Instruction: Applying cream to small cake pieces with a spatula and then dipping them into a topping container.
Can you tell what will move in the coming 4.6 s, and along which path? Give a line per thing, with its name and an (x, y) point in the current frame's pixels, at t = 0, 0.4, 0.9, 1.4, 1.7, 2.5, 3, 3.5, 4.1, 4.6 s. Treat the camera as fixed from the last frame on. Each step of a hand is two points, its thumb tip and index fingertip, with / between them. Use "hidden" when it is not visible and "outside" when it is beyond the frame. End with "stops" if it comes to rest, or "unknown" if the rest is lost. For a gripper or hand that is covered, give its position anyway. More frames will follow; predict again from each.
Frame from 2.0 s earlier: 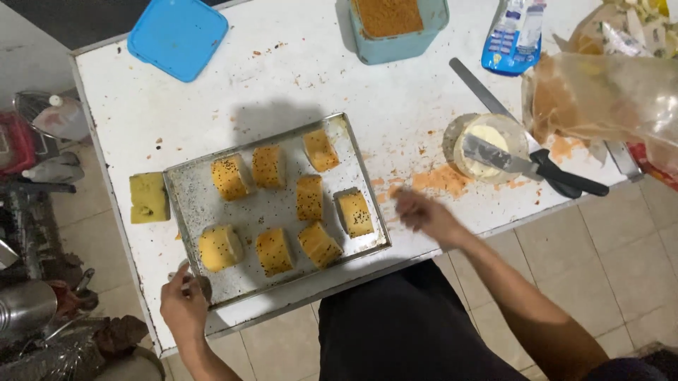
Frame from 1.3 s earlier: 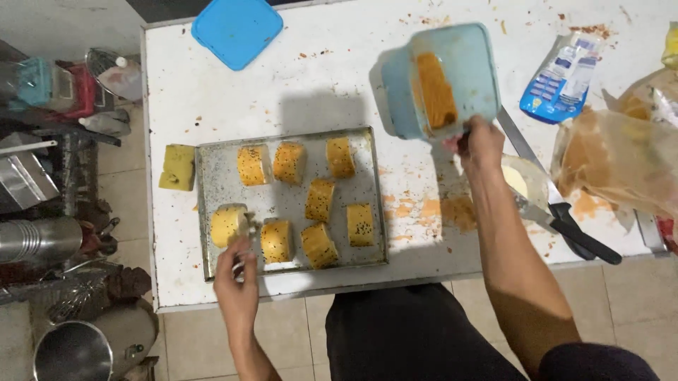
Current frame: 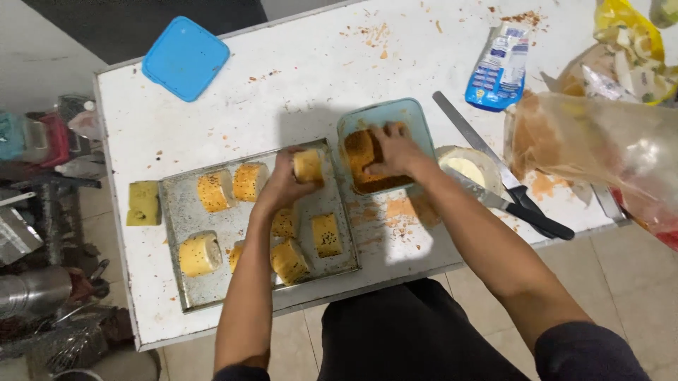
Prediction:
yellow seeded cake roll piece: (307, 166) (311, 169) (376, 149) (386, 134) (384, 134) (376, 150) (388, 154) (391, 159) (385, 158) (377, 137)
left hand: (317, 191)/(302, 156) (324, 191)/(296, 155) (386, 153)/(371, 133) (399, 136)/(379, 119) (397, 134)/(374, 118) (367, 144)/(367, 125) (364, 165)/(354, 139) (383, 168)/(386, 126) (383, 169)/(391, 144) (391, 159)/(377, 122)
right hand: (360, 176)/(370, 127) (370, 181)/(351, 159) (398, 117)/(396, 119) (419, 125)/(401, 108) (424, 126)/(401, 106) (382, 191)/(371, 114) (394, 180)/(382, 127) (462, 188)/(475, 140) (426, 149)/(431, 111) (396, 166)/(385, 134)

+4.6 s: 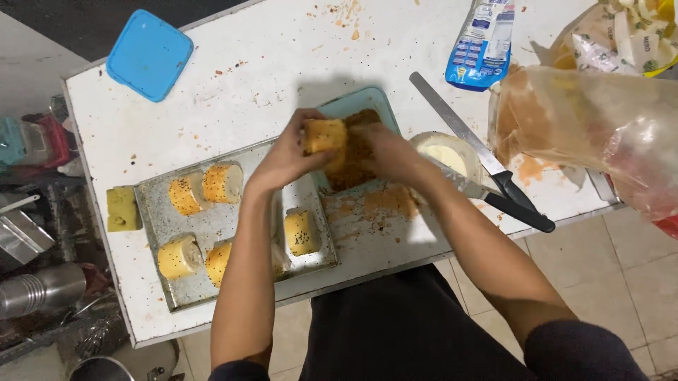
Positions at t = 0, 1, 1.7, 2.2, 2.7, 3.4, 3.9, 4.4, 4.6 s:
yellow seeded cake roll piece: (325, 140) (333, 145) (343, 149) (254, 166) (270, 165) stops
yellow seeded cake roll piece: (302, 233) (302, 233) (302, 233) (302, 233) (302, 233) (300, 238) (295, 253) stops
left hand: (342, 163)/(330, 121) (337, 143)/(319, 125) (333, 199)/(302, 133) (203, 272)/(203, 245) (180, 285)/(181, 258) (269, 289)/(238, 244) (270, 290)/(249, 240) (200, 217)/(168, 180) (198, 209)/(183, 175)
right hand: (360, 164)/(348, 129) (376, 113)/(366, 112) (346, 182)/(330, 113) (256, 191)/(245, 150) (244, 244)/(235, 203) (287, 267)/(256, 220) (253, 266)/(247, 210) (211, 218)/(190, 163) (218, 206)/(191, 160)

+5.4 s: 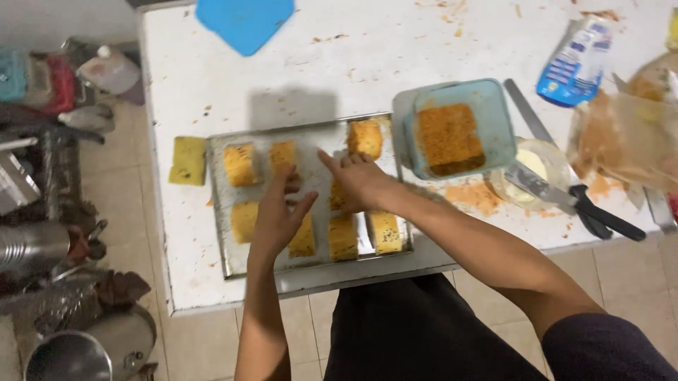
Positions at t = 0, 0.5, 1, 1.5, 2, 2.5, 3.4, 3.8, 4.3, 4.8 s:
yellow seeded cake roll piece: (341, 194) (401, 163) (431, 161) (467, 133) (451, 127) (467, 125) (446, 148) (453, 150) (470, 135) (471, 123)
left hand: (316, 192)/(293, 166) (430, 180)/(404, 137) (450, 158)/(425, 140) (501, 127)/(471, 112) (469, 124)/(445, 115) (495, 123)/(467, 114) (488, 140)/(450, 109) (432, 166)/(475, 135) (467, 154)/(472, 118) (494, 131)/(463, 101)
right hand: (344, 215)/(320, 153) (451, 150)/(463, 119) (425, 182)/(415, 174) (531, 107)/(495, 104) (532, 114)/(507, 95) (536, 111)/(491, 98) (458, 176)/(441, 121) (537, 153)/(553, 98) (551, 152)/(561, 111) (424, 164)/(419, 153)

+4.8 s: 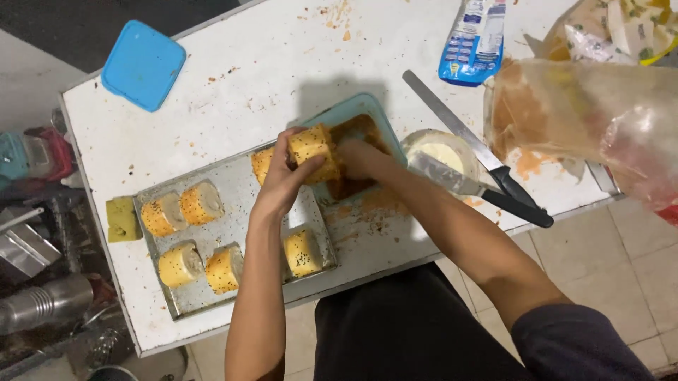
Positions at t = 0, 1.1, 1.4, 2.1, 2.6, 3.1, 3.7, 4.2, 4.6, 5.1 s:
yellow seeded cake roll piece: (314, 152) (329, 156) (319, 159) (357, 148) (272, 155) (255, 173) (240, 188) stops
yellow seeded cake roll piece: (200, 202) (200, 202) (200, 202) (200, 202) (200, 202) (200, 202) (229, 250) (309, 170) (310, 176) (337, 154)
left hand: (330, 158)/(309, 129) (323, 156)/(314, 143) (306, 173)/(310, 160) (368, 178)/(307, 121) (281, 246)/(258, 214) (174, 309)/(164, 290) (210, 264)/(191, 234) (307, 178)/(289, 153) (309, 184)/(288, 161) (342, 157)/(325, 142)
right hand: (344, 176)/(340, 164) (389, 118)/(353, 109) (397, 122)/(357, 106) (372, 176)/(349, 106) (270, 195)/(250, 130) (213, 230)/(183, 182) (245, 268)/(176, 238) (330, 174)/(336, 153) (331, 200)/(330, 191) (373, 117)/(359, 121)

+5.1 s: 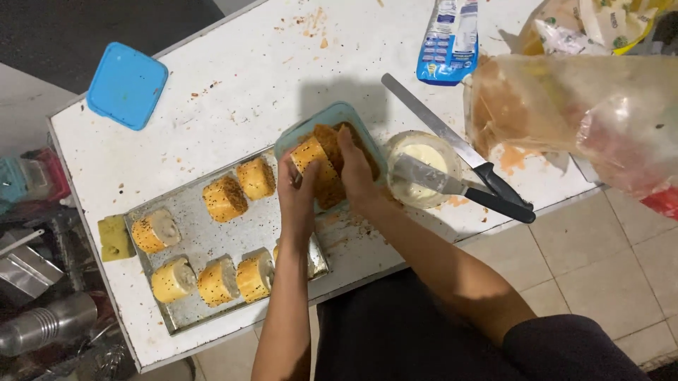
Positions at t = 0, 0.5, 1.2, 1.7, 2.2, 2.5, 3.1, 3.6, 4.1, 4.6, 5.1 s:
yellow seeded cake roll piece: (311, 160) (313, 159) (296, 172) (320, 164) (338, 166) (339, 163) (295, 165) (323, 157) (320, 167) (317, 171) (330, 139)
left hand: (315, 163)/(299, 149) (322, 158)/(305, 146) (279, 167)/(284, 147) (293, 184)/(270, 158) (350, 178)/(335, 129) (343, 183)/(338, 147) (311, 175)/(287, 144) (330, 159)/(311, 137) (326, 169)/(312, 146) (333, 172)/(313, 142) (302, 170)/(280, 139)
right hand: (336, 123)/(330, 126) (341, 140)/(331, 122) (316, 185)/(313, 129) (336, 190)/(303, 140) (376, 175)/(384, 116) (381, 160)/(370, 119) (334, 199)/(331, 192) (352, 129)/(328, 127) (354, 135)/(318, 117) (323, 210)/(311, 134) (329, 166)/(333, 115)

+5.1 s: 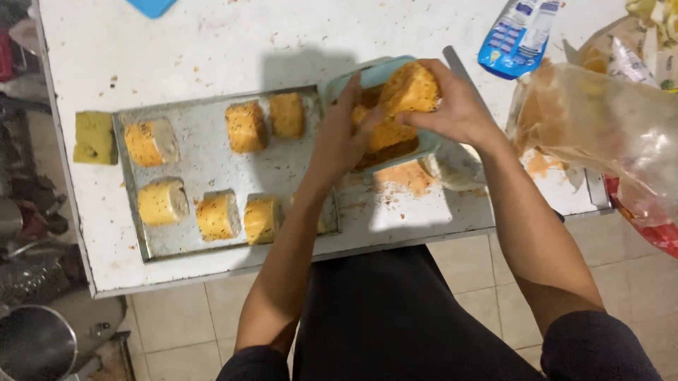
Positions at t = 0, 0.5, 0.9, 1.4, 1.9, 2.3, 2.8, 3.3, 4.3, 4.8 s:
teal plastic container of orange topping: (381, 114) (381, 114) (381, 114) (381, 114) (381, 114) (381, 114) (383, 111) (381, 114) (402, 109) (402, 109)
yellow seeded cake roll piece: (410, 89) (295, 89) (201, 140) (208, 136) stops
yellow seeded cake roll piece: (150, 142) (150, 142) (150, 142) (134, 150) (286, 156) (346, 133) (348, 133) (350, 128) (387, 117) (352, 128)
left hand: (382, 110)/(358, 71) (324, 211)/(326, 171) (168, 258)/(150, 228) (123, 259)/(121, 244) (294, 165)/(278, 124) (346, 133)/(330, 110) (353, 133)/(332, 110) (355, 128)/(329, 108) (397, 109)/(381, 87) (351, 122)/(341, 102)
right hand: (399, 118)/(415, 65) (295, 126)/(297, 57) (211, 163)/(204, 118) (141, 184)/(103, 123) (359, 131)/(351, 87) (362, 128)/(359, 102) (355, 162)/(350, 135) (359, 123)/(360, 128) (420, 88)/(401, 65) (422, 86)/(383, 82)

